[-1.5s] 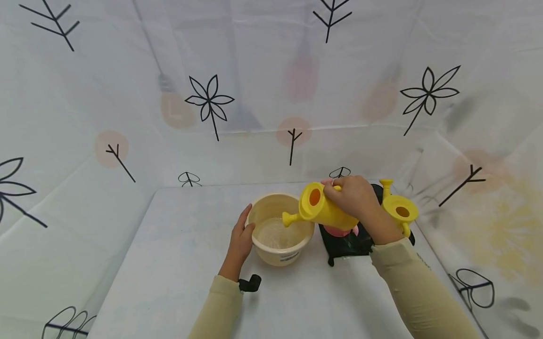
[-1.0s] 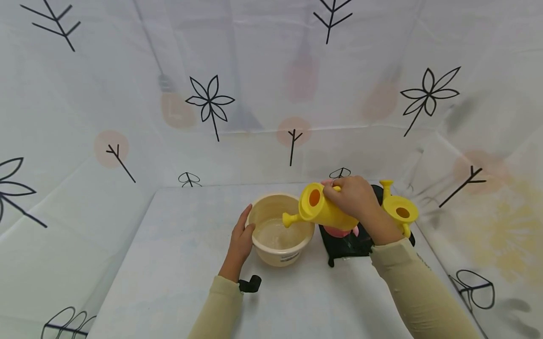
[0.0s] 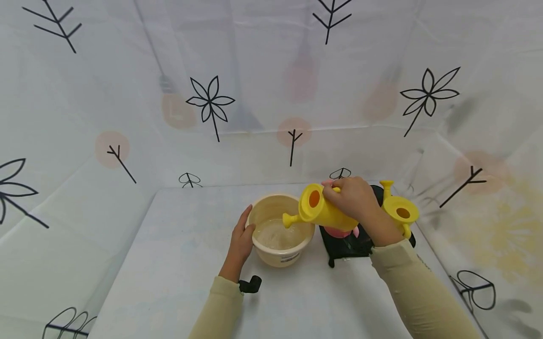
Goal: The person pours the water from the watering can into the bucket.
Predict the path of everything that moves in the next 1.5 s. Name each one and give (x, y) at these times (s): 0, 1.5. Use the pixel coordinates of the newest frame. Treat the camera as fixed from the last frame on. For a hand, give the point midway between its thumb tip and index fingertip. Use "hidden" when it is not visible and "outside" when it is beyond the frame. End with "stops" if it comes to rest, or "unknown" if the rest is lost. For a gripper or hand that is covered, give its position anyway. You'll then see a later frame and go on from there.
small yellow watering can: (327, 210) (340, 218)
right hand: (342, 193) (371, 208)

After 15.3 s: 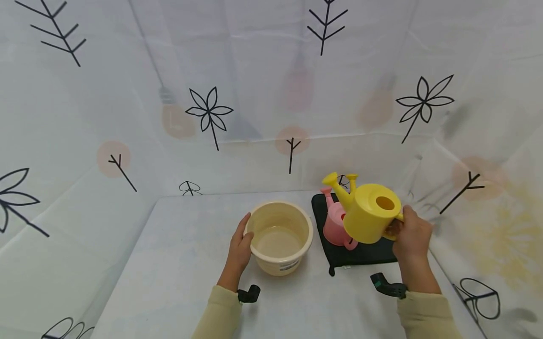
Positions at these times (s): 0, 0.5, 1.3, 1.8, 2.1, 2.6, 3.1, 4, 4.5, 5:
large yellow watering can: hidden hidden (342, 221) (336, 224) (334, 225) stops

